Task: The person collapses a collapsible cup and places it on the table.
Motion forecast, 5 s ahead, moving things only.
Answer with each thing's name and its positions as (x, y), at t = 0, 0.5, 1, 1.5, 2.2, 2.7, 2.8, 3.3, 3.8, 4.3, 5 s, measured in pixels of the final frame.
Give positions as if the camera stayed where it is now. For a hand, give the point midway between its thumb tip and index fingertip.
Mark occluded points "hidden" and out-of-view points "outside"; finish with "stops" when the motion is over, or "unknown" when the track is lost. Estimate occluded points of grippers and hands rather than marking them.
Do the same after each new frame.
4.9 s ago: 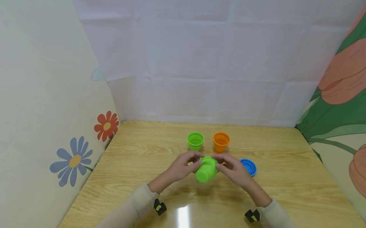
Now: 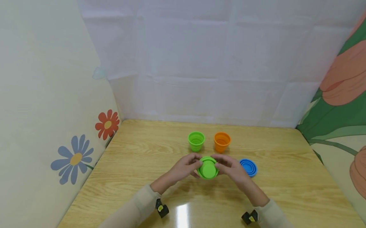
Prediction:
green collapsible cup: (208, 168) (208, 172) (207, 178) (208, 177) (208, 173) (209, 173) (209, 173) (209, 171) (207, 166) (208, 168) (208, 169)
left hand: (192, 161) (193, 165) (193, 174) (193, 173) (195, 169) (195, 168) (195, 167) (195, 163) (193, 160) stops
right hand: (201, 159) (199, 161) (196, 172) (198, 171) (198, 165) (199, 165) (199, 165) (199, 162) (201, 159) (201, 158) (199, 160)

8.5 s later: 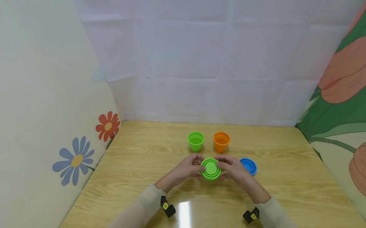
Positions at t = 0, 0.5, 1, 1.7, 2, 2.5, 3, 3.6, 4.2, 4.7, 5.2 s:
green collapsible cup: (210, 169) (211, 161) (216, 163) (219, 166) (218, 166) (220, 164) (220, 165) (220, 165) (220, 166) stops
left hand: (194, 163) (195, 159) (199, 164) (203, 170) (201, 170) (196, 163) (200, 162) (202, 161) (202, 163) (201, 162) (198, 152)
right hand: (203, 160) (207, 156) (209, 155) (209, 158) (209, 159) (213, 158) (213, 158) (214, 160) (214, 160) (215, 158) (221, 150)

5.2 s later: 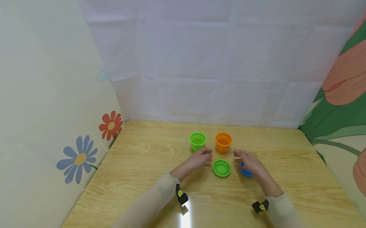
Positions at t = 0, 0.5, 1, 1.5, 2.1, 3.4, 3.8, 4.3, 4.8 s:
orange collapsible cup: (223, 142) (223, 142) (224, 143) (225, 141) (223, 152) (208, 176) (208, 177) (209, 176) (210, 173)
left hand: (200, 152) (206, 141) (208, 141) (210, 139) (209, 144) (196, 166) stops
right hand: (222, 151) (224, 140) (218, 139) (218, 138) (217, 146) (201, 167) stops

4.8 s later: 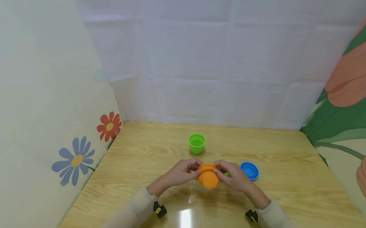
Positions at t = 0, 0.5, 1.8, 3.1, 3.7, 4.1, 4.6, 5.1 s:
orange collapsible cup: (209, 176) (207, 171) (208, 171) (208, 172) (208, 174) (207, 171) (208, 171) (209, 167)
left hand: (192, 169) (192, 164) (193, 163) (192, 163) (193, 164) (191, 161) (193, 163) (193, 159)
right hand: (200, 168) (201, 165) (201, 164) (201, 162) (201, 164) (202, 161) (202, 161) (203, 158)

